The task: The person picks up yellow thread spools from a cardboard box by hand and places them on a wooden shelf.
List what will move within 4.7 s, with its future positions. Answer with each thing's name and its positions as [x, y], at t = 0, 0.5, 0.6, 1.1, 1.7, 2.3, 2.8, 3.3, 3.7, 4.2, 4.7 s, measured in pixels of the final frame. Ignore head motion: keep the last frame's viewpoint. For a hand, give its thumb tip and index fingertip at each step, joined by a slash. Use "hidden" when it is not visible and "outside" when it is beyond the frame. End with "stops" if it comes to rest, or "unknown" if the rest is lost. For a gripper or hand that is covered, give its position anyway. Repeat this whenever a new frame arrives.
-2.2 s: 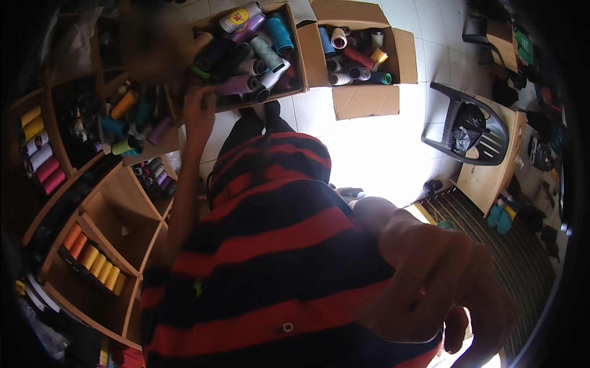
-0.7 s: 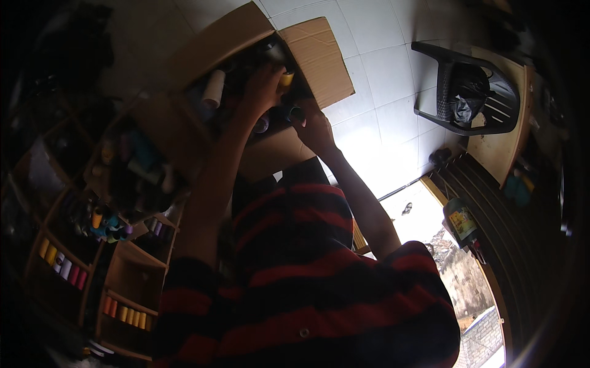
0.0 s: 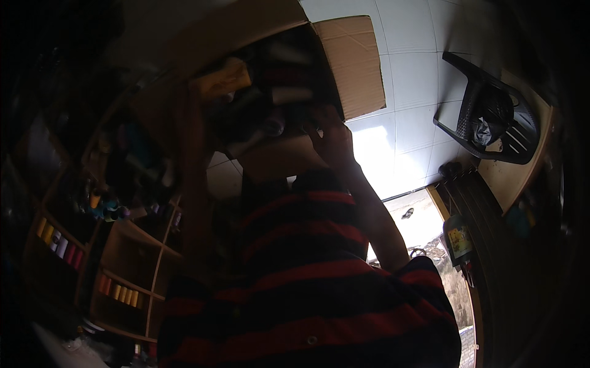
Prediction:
yellow thread spool with label: [224, 78] [202, 123] [217, 126] [247, 141] [263, 130] [296, 108] [241, 130] [225, 152] [240, 139] [266, 86] [308, 66]
blue thread spool with green core: [317, 116] [317, 116] [317, 116] [317, 116] [317, 116] [300, 111] [283, 105] [254, 76] stops
left hand: [207, 95]/[196, 85] [207, 122]/[220, 111] [218, 122]/[235, 112] [239, 116]/[253, 112] [246, 106]/[265, 109] [286, 91]/[288, 93] [229, 117]/[230, 119] [210, 141]/[217, 141] [242, 126]/[241, 122] [280, 84]/[263, 79] [299, 97]/[291, 84]
right hand: [307, 126]/[311, 112] [266, 125]/[263, 93] [255, 136]/[249, 95] [261, 128]/[261, 107] [318, 136]/[325, 117] [286, 142]/[291, 116] [257, 157]/[253, 146] [251, 150]/[243, 141] [289, 85]/[290, 69] [288, 92]/[293, 75] [317, 104]/[319, 86]

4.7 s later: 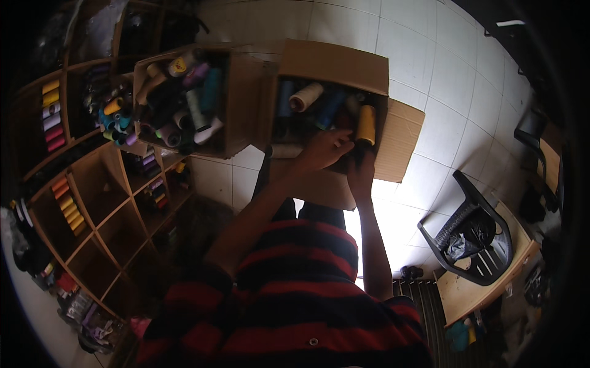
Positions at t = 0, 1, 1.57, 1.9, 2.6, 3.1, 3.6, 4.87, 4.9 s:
mauve thread spool: [169, 134] [151, 129] [158, 140] [137, 144] [359, 152] [349, 155] stops
black thread spool: hidden hidden [190, 103] [323, 135] [334, 137] [334, 137] [334, 137] hidden hidden
turquoise thread spool: [211, 90] [211, 90] [211, 90] [211, 90] [211, 90] [221, 86] [244, 122] [327, 143] [327, 143]
pale gray-green thread spool: [197, 109] [197, 109] [197, 109] [197, 109] [197, 109] [213, 118] [229, 128] [318, 124] [318, 124]
left hand: [348, 143]/[345, 131] [169, 127]/[154, 116] [178, 146]/[164, 129] [149, 145]/[151, 128] [275, 151]/[275, 135] [234, 106]/[213, 85] [233, 145]/[229, 123] [174, 95]/[170, 71] [175, 97]/[171, 72]
right hand: [352, 157]/[361, 144] [186, 133]/[172, 110] [195, 121]/[201, 99] [314, 144]/[336, 142] [352, 151]/[371, 154] [298, 129]/[310, 120] [251, 125]/[254, 122] [197, 77]/[181, 66] [196, 74]/[181, 64]

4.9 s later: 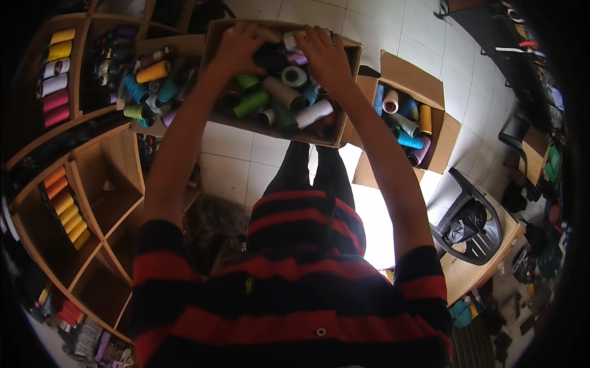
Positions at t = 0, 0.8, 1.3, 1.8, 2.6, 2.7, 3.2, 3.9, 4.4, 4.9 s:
gray thread spool with yellow label: [301, 40] [421, 108] [421, 117] [424, 115] hidden hidden hidden hidden hidden hidden
tan thread spool: [262, 35] [236, 58] [374, 89] [412, 109] stops
navy thread spool: [267, 60] [251, 75] [380, 119] [415, 125] [423, 121] stops
lime green thread spool: [247, 80] [247, 80] [247, 80] [247, 80] [247, 80] [249, 74] [248, 76] [247, 78] [254, 80] [343, 115]
taupe gray thread spool: [284, 94] [284, 94] [284, 94] [284, 94] [284, 94] [284, 94] [284, 94] [284, 94] [287, 96] [381, 139]
left hand: [261, 70]/[262, 42] [252, 93]/[236, 69] [373, 139]/[367, 104] [405, 139]/[404, 113] [267, 80]/[268, 64] [241, 74]/[252, 49] [238, 77]/[248, 55] [243, 84]/[255, 61] [249, 91]/[264, 71] [356, 112]/[351, 97]
right hand: [314, 53]/[303, 36] [416, 114]/[426, 113] [417, 131]/[423, 129] [425, 144]/[428, 140] [360, 96]/[363, 88] [311, 95]/[314, 82] [232, 20]/outside [275, 4]/outside [290, 108]/[295, 89] [386, 146]/[389, 143]

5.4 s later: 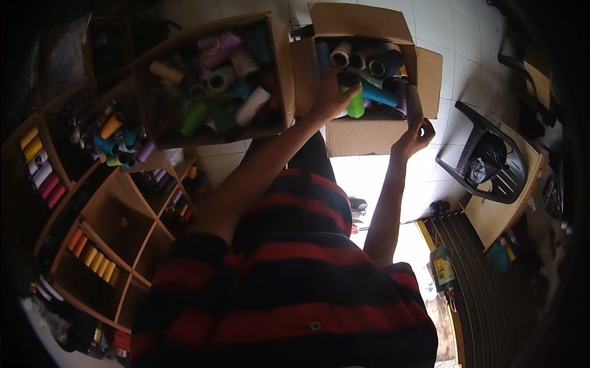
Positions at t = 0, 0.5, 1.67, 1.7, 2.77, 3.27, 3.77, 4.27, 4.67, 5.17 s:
taupe gray thread spool: [413, 106] [404, 96] [407, 103] stops
maroon thread spool with label: hidden hidden [174, 109] [180, 105] [416, 74] [412, 70] stops
beige thread spool: [168, 72] [168, 72] [168, 72] [168, 72] [166, 69] [334, 55] [323, 57] stops
dark green thread spool: [222, 122] [222, 122] [222, 122] [222, 122] [222, 122] [222, 122] [222, 122] [222, 115] [269, 102] [380, 110]
lime green thread spool: [194, 118] [194, 118] [194, 118] [194, 118] [194, 118] [194, 118] [194, 118] [204, 110] [211, 106] [201, 106]
left hand: [359, 88]/[344, 70] [184, 108]/[172, 98] unknown
right hand: [420, 115]/[423, 119] [406, 101]/[418, 101] [186, 116]/[195, 92] [193, 115]/[203, 90] [408, 83]/[429, 79] [365, 114]/[378, 100] [346, 119]/[350, 106] [230, 125]/[245, 105] [279, 112]/[285, 99] [383, 102]/[384, 112]

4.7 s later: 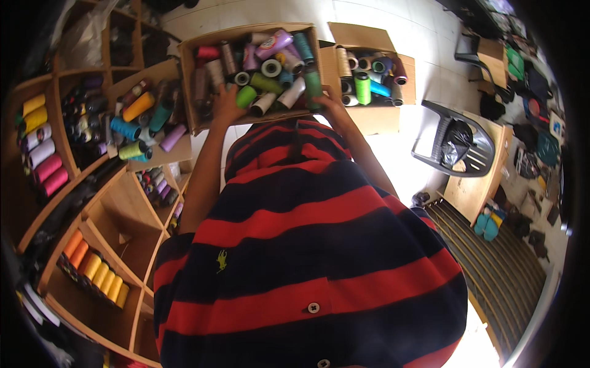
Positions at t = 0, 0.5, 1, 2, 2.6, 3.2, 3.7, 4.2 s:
pale gray-green thread spool: hidden hidden hidden [380, 83] [386, 89] [391, 89] [393, 100] [393, 100]
dark green thread spool: [313, 87] [376, 102] stops
lime green thread spool: [245, 97] [241, 94] [215, 89] [360, 71] [355, 64] stops
left hand: [246, 110]/[238, 88] [241, 108]/[236, 82] [229, 96]/[201, 84] [361, 76]/[349, 64] [351, 80]/[344, 57] [335, 79]/[326, 67] [326, 62]/[319, 54] unknown
right hand: [317, 96]/[316, 90] [378, 96]/[377, 106] [367, 97]/[384, 97] [373, 86]/[382, 87] [378, 97]/[388, 93] [378, 97]/[388, 89] [401, 98]/[409, 95] [333, 98]/[335, 85]

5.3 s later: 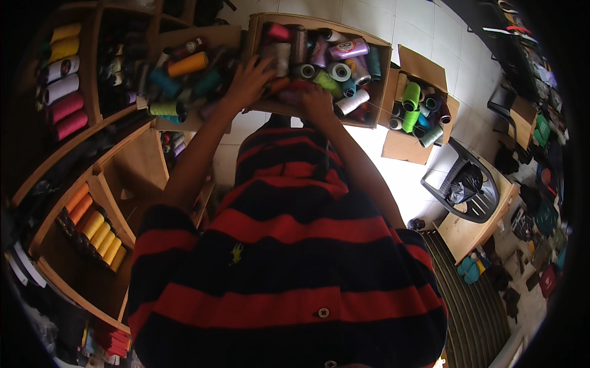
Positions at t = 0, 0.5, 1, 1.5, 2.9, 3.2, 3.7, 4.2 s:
dusty pink thread spool with label: [297, 92] [315, 86] [372, 76] stops
left hand: [262, 89]/[275, 71] [268, 82]/[276, 68] [287, 105]/[288, 104] [289, 107]/[285, 106] [297, 105]/[292, 105] unknown
right hand: [295, 101]/[300, 95] [326, 95]/[337, 89] [363, 86]/[380, 92] [367, 83]/[388, 83] [371, 90]/[392, 84] [371, 96]/[389, 89] [344, 106]/[358, 94] [347, 118]/[357, 105]

